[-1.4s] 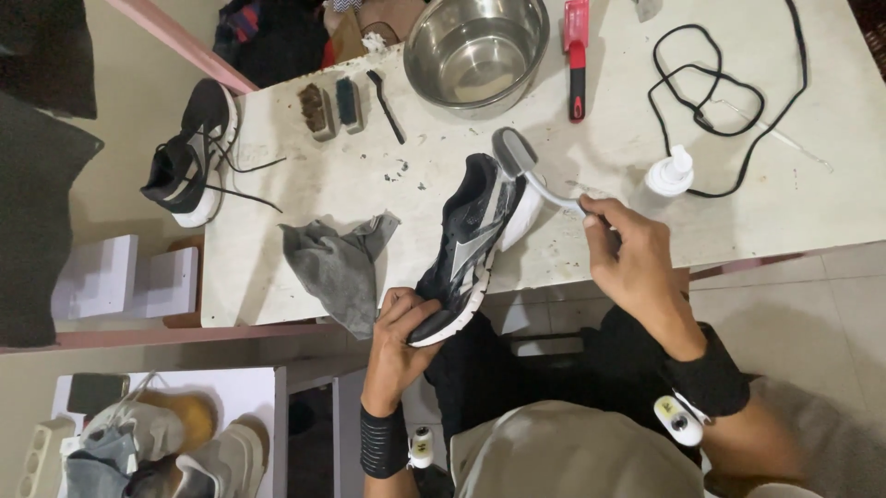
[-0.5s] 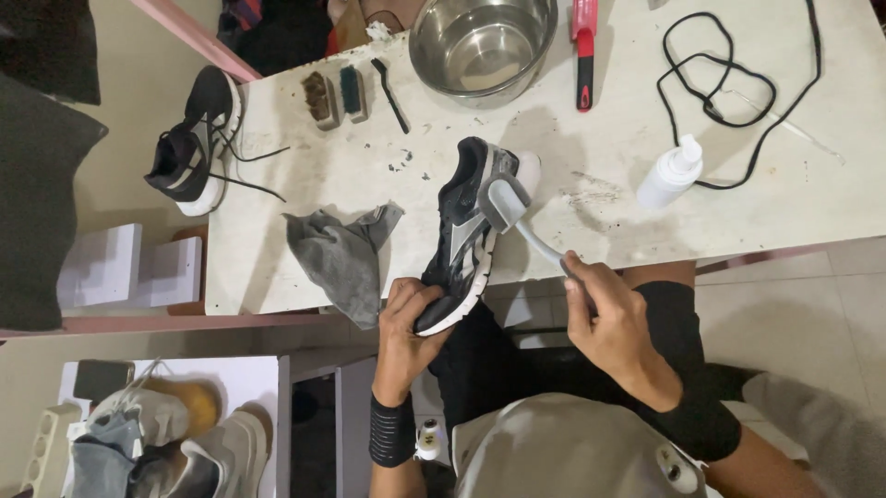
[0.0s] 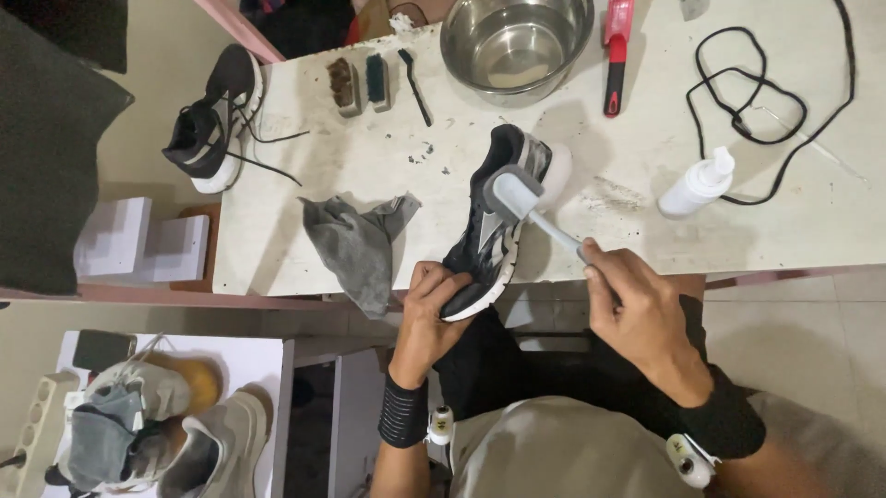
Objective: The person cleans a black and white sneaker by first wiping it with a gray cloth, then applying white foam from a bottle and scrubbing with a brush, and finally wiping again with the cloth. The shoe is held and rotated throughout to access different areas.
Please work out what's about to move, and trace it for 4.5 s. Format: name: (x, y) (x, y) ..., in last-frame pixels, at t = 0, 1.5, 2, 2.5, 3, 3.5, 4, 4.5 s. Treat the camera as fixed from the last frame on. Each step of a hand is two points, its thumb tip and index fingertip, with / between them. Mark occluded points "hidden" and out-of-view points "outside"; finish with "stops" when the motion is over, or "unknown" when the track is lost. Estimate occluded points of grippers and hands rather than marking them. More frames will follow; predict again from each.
black and white unlaced sneaker: (498, 221) (510, 204) (502, 200) (497, 203) (495, 198) (484, 198) (468, 201) (483, 202)
gray long-handled brush: (556, 234) (538, 276) (554, 261) (539, 268) (549, 259) (533, 263) (541, 245) (561, 252)
left hand: (478, 303)/(476, 282) (475, 290)/(464, 283) (477, 291)/(445, 278) (471, 291)/(441, 281) (472, 286)/(442, 283) (472, 292)/(434, 284) (469, 283)/(438, 279) (475, 286)/(444, 285)
right hand: (587, 266)/(578, 252) (580, 293)/(567, 284) (593, 279)/(582, 271) (581, 282)/(568, 271) (591, 274)/(580, 263) (580, 272)/(566, 265) (579, 265)/(570, 244) (609, 269)/(596, 249)

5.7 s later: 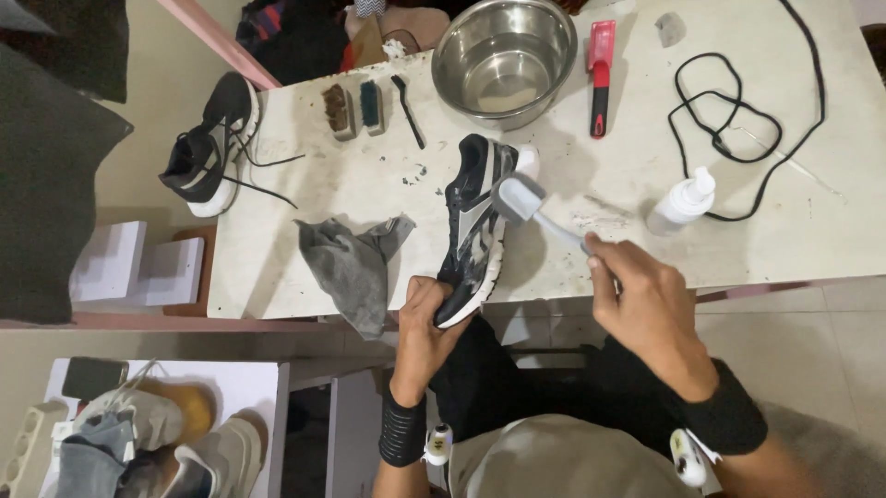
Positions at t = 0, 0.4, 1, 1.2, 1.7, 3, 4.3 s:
black and white unlaced sneaker: (476, 225) (486, 228) (484, 228) (489, 232) (483, 229) (487, 232) (492, 241)
gray long-handled brush: (556, 231) (571, 188) (566, 212) (568, 180) (562, 215) (549, 231) (582, 218)
left hand: (473, 312)/(458, 305) (475, 318)/(464, 310) (472, 315)/(464, 309) (474, 319)/(466, 312) (471, 313)/(463, 310) (471, 316)/(463, 314) (454, 323)/(450, 325)
right hand: (592, 257)/(582, 249) (600, 211)/(595, 204) (598, 236)/(592, 227) (594, 204)/(591, 194) (594, 239)/(585, 228) (584, 251)/(576, 242) (626, 243)/(612, 231)

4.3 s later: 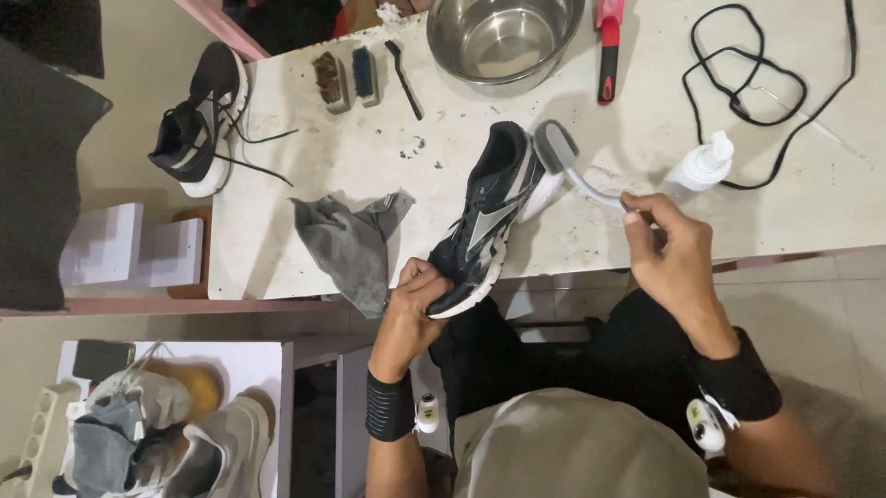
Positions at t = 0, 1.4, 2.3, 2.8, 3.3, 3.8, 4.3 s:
black and white unlaced sneaker: (494, 216) (499, 201) (482, 194) (478, 190) (478, 190) (479, 192) (485, 195)
gray long-handled brush: (588, 190) (523, 268) (580, 182) (537, 239) (530, 252) (551, 233) (551, 247)
left hand: (455, 301)/(451, 304) (463, 283)/(469, 283) (468, 284)/(445, 281) (470, 281)/(435, 275) stops
right hand: (636, 215)/(620, 202) (573, 274)/(558, 257) (613, 211)/(607, 202) (579, 252)/(568, 242) (575, 264)/(563, 249) (592, 250)/(584, 236) (593, 252)/(588, 242)

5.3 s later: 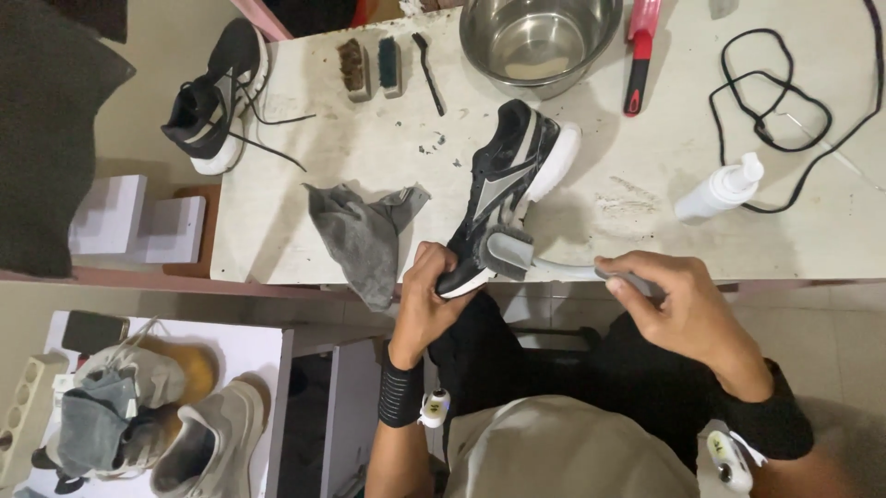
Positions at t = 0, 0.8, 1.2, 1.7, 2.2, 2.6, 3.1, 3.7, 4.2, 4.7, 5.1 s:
black and white unlaced sneaker: (504, 192) (498, 196) (494, 194) (503, 203) (519, 215) (519, 212) (501, 212) (511, 212) (508, 212) (512, 208) (517, 206)
gray long-handled brush: (565, 271) (579, 231) (584, 209) (589, 171) (603, 171) (604, 178) (585, 200) (607, 176) (602, 171) (602, 181) (599, 181)
left hand: (481, 279)/(448, 280) (476, 283)/(462, 283) (479, 281)/(462, 277) (481, 289)/(475, 290) (488, 301)/(486, 304) (489, 302)/(485, 301) (473, 304)/(469, 300) (478, 301)/(474, 299) (481, 301)/(472, 300) (488, 289)/(468, 297) (496, 289)/(471, 293)
right hand: (611, 283)/(600, 267) (616, 251)/(608, 246) (617, 221)/(611, 217) (627, 194)/(617, 184) (642, 197)/(630, 184) (647, 200)/(634, 189) (624, 222)/(614, 210) (639, 195)/(630, 185) (638, 192)/(629, 184) (635, 201)/(629, 197) (630, 199)/(625, 196)

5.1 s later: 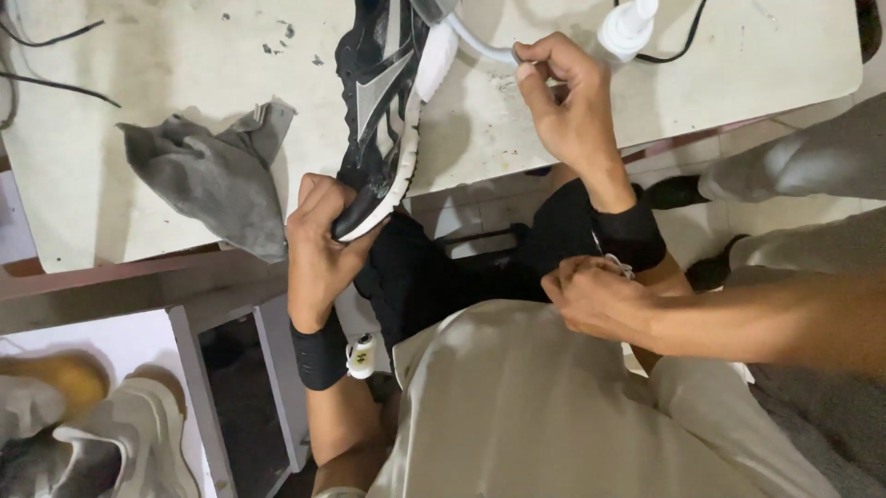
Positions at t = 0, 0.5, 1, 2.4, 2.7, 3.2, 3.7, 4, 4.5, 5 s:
gray long-handled brush: (482, 50) (470, 42) (468, 44) (467, 59) (484, 46) (494, 43) (477, 77) (480, 51) (476, 63) (440, 126)
right hand: (521, 67)/(515, 64) (521, 64)/(515, 60) (525, 71)/(514, 57) (508, 93)/(498, 77) (511, 80)/(502, 71) (512, 81)/(505, 71) (503, 102)/(500, 95) (506, 87)/(499, 75) (512, 94)/(501, 84) (484, 139)/(479, 139)

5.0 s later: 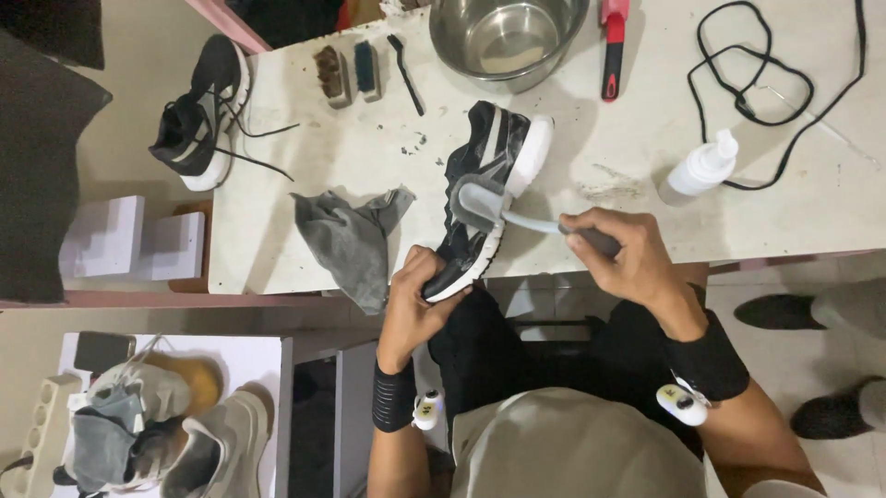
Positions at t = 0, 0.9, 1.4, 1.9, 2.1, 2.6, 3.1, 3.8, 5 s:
black and white unlaced sneaker: (482, 196) (492, 206) (485, 200) (495, 189) (499, 191) (497, 196) (497, 196) (502, 196) (486, 192)
gray long-handled brush: (533, 223) (585, 158) (599, 150) (576, 156) (570, 154) (581, 136) stops
gray cloth: (349, 242) (349, 242) (349, 242) (349, 242) (349, 242) (342, 238) (372, 244) (628, 155) (526, 161)
left hand: (471, 289)/(447, 287) (465, 289)/(453, 294) (460, 286)/(450, 290) (468, 282)/(468, 273) (482, 291)/(474, 271) (358, 268)/(329, 241) (363, 280)/(347, 260) (512, 286)/(495, 201) (502, 283)/(450, 185)
right hand: (567, 233)/(562, 232) (608, 184)/(607, 174) (612, 196)/(618, 169) (599, 199)/(602, 168) (595, 203)/(600, 170) (579, 207)/(599, 167) (548, 241)/(558, 195) (637, 169)/(680, 151) (533, 220)/(533, 178)

